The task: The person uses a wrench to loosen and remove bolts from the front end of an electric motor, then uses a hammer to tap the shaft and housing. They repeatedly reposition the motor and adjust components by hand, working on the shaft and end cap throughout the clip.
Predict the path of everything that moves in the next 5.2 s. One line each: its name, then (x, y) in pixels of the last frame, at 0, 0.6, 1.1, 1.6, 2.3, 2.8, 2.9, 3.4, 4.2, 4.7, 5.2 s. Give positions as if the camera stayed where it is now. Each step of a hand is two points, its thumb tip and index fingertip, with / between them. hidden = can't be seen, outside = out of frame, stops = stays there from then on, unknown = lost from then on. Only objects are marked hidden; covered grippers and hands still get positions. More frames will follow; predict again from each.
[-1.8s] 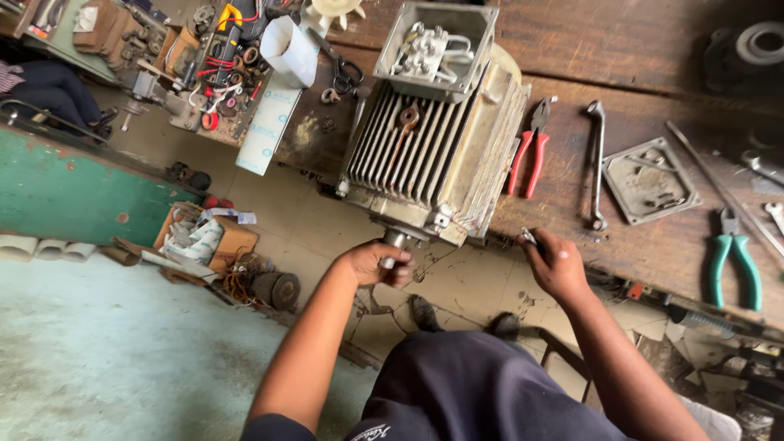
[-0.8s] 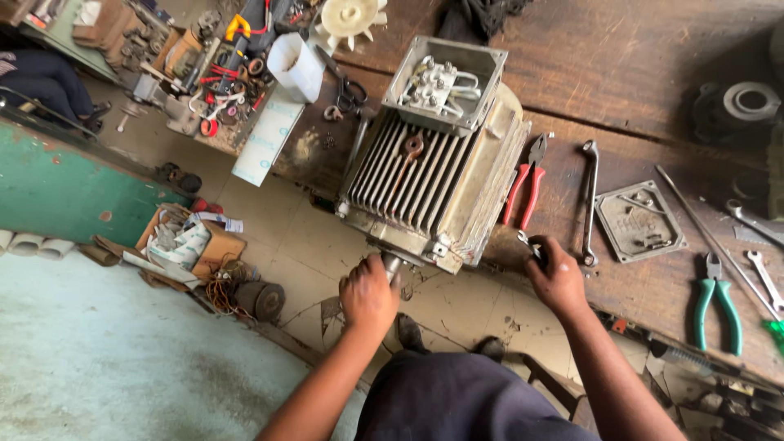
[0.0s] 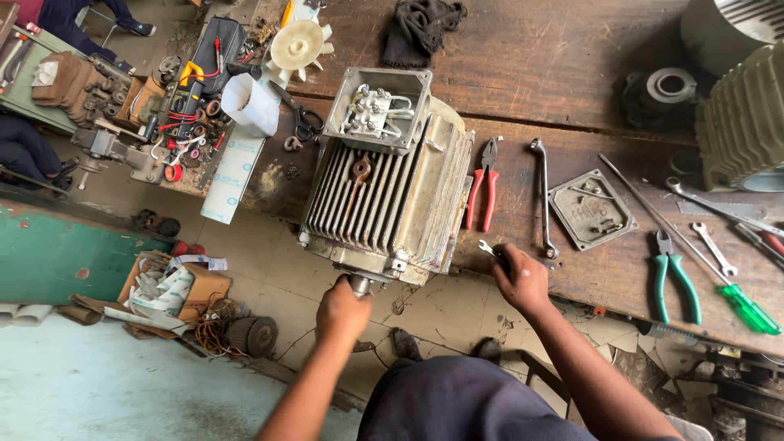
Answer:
grey finned electric motor with open terminal box: (380, 186) (380, 186) (380, 186) (380, 186) (380, 186) (389, 183) (389, 186) (383, 182) (394, 181) (393, 172) (376, 171)
small silver wrench: (494, 254) (490, 253) (492, 253) (513, 248) (465, 268) (430, 252) (423, 254) (518, 167) (542, 206) (533, 222) (533, 222)
left hand: (371, 296)/(356, 290) (356, 289)/(370, 292) (373, 307)/(348, 287) (360, 292)/(368, 290) (340, 137)/(347, 128) (388, 99)/(405, 98) (383, 103)/(398, 99) (316, 189)/(316, 177) (325, 199)/(306, 185) (323, 188)/(302, 177) (300, 180)/(289, 174)
right hand: (495, 263)/(499, 251) (494, 262)/(499, 252) (493, 260)/(497, 251) (513, 252)/(515, 250) (487, 276)/(491, 276) (455, 260)/(457, 250) (447, 261)/(452, 251) (519, 182)/(520, 164) (543, 217)/(555, 202) (622, 279)/(647, 279) (498, 275)/(535, 237)

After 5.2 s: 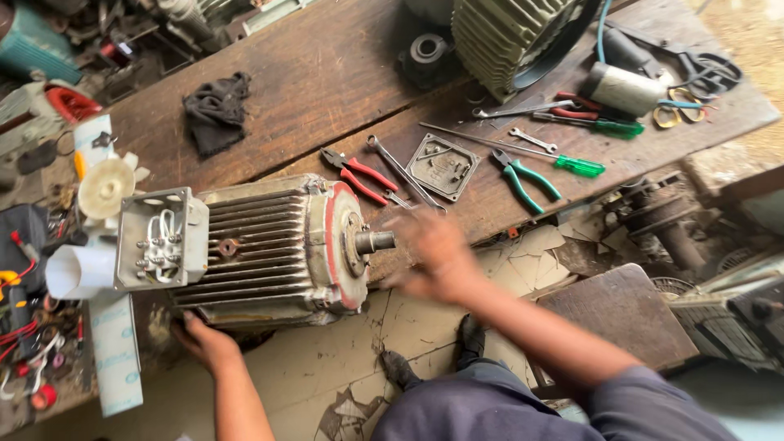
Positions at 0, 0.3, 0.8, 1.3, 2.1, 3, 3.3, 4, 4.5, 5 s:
grey finned electric motor with open terminal box: (251, 254) (247, 253) (244, 265) (210, 283) (277, 256) (246, 263) stops
ball-peen hammer: hidden hidden hidden hidden hidden (212, 302) (218, 352) (391, 313) (435, 331) (215, 398)
left hand: (182, 311)/(171, 313) (154, 328)/(163, 305) (168, 355)/(175, 349) (311, 336)/(336, 317) (402, 336)/(384, 311) (234, 310)/(237, 316) (241, 375)/(247, 382) (395, 374)/(402, 361) (409, 378)/(403, 346) (229, 373)/(223, 378)
right hand: (404, 268)/(405, 220) (274, 312)/(276, 252) (288, 317)/(282, 272) (328, 317)/(334, 250) (332, 288)/(316, 239) (350, 271)/(357, 241) (330, 357)/(319, 341) (380, 357)/(371, 332) (474, 357)/(454, 322) (376, 394)/(362, 377)

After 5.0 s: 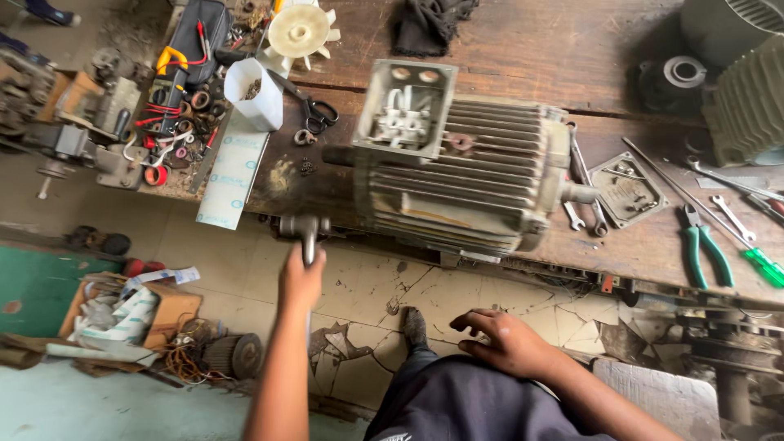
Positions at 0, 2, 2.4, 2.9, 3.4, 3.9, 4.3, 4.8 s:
grey finned electric motor with open terminal box: (456, 169) (408, 165) (461, 161) (446, 160) stops
club hammer with block head and black grip: hidden hidden hidden (522, 348) (554, 270) (558, 276) (540, 275) (535, 271)
left hand: (322, 251)/(312, 251) (421, 217)/(410, 162) (516, 224)/(486, 169) (521, 196)/(502, 141) (531, 197)/(510, 136) (528, 195)/(508, 137) (523, 188)/(507, 138) (524, 188)/(507, 138)
right hand: (462, 347)/(453, 325) (609, 258)/(619, 257) (600, 296)/(607, 295) (529, 375)/(522, 358) (552, 284)/(534, 288) (557, 286)/(538, 293) (559, 288)/(544, 295) (530, 287)/(516, 295)

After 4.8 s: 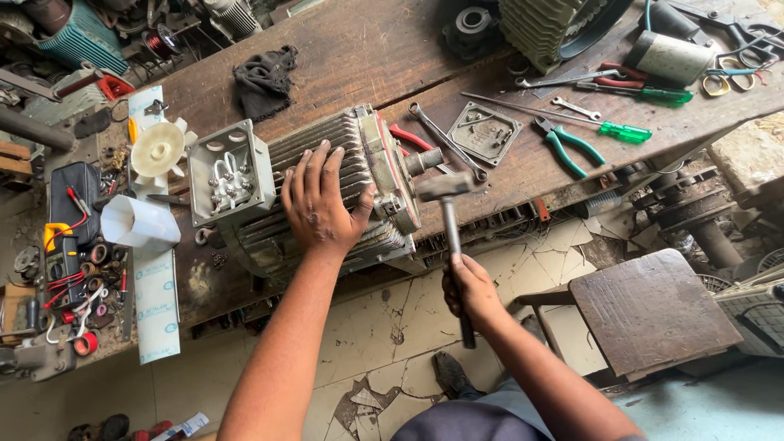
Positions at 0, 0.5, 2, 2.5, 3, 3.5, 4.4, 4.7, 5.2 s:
club hammer with block head and black grip: (453, 241) (498, 212) (456, 207) (484, 213) (452, 222) (449, 220) (475, 173) (440, 196) (466, 173)
left hand: (373, 184)/(340, 151) (373, 186)/(342, 152) (373, 188)/(340, 156) (371, 190)/(336, 156) (367, 191)/(330, 160) (366, 191)/(331, 160) (368, 191)/(332, 161) (363, 196)/(326, 169) (361, 197)/(323, 169)
right hand: (457, 258)/(450, 272) (502, 225)/(488, 239) (470, 214)/(468, 233) (486, 229)/(475, 244) (443, 240)/(440, 256) (472, 226)/(465, 239) (457, 201)/(463, 205) (425, 233)/(432, 233) (449, 215)/(454, 212)

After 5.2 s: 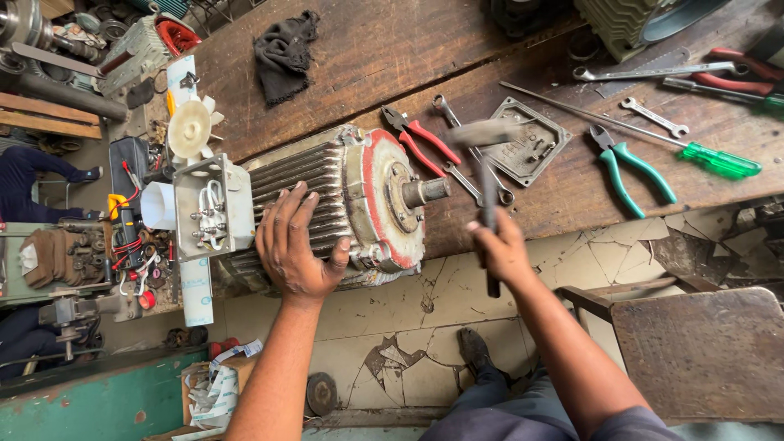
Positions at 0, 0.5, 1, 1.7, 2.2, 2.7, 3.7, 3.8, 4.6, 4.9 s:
club hammer with block head and black grip: (488, 196) (517, 190) (473, 270) (461, 270) (684, 194) (684, 115) (655, 133) stops
left hand: (347, 234)/(313, 196) (349, 231)/(316, 192) (354, 227)/(321, 185) (357, 224)/(325, 181) (362, 219)/(332, 177) (257, 327)/(223, 324) (290, 212)/(289, 207) (297, 223)/(295, 213) (267, 233)/(268, 216) (275, 227)/(278, 209)
right hand: (472, 226)/(479, 222) (490, 224)/(502, 218) (459, 300)/(471, 294) (468, 283)/(475, 279) (670, 226)/(701, 216) (716, 143)/(712, 114) (527, 177)/(525, 150) (516, 181)/(511, 162) (520, 152)/(525, 146) (515, 153)/(519, 130)

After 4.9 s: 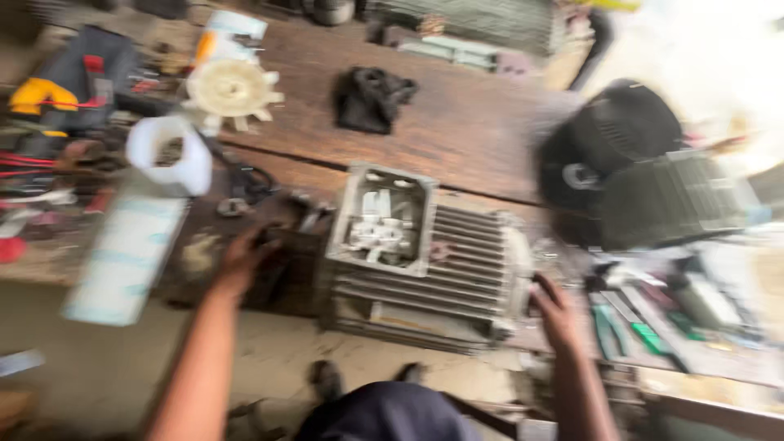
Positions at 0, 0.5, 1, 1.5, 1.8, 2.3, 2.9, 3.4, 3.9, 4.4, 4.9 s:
left hand: (282, 243)/(284, 224) (273, 241)/(276, 234) (275, 222)/(289, 222) (271, 243)/(277, 222) (271, 238)/(276, 222) (275, 244)/(277, 224) (258, 207)/(249, 223) (250, 220)/(262, 221) (251, 220)/(262, 221) (278, 251)/(279, 222) (254, 204)/(266, 221)
right hand: (531, 281)/(530, 264) (524, 294)/(518, 288) (535, 292)/(530, 275) (526, 292)/(522, 276) (525, 289)/(522, 275) (513, 297)/(514, 277) (538, 263)/(525, 269) (534, 283)/(527, 275) (530, 284)/(523, 275) (512, 296)/(510, 276) (539, 275)/(522, 276)

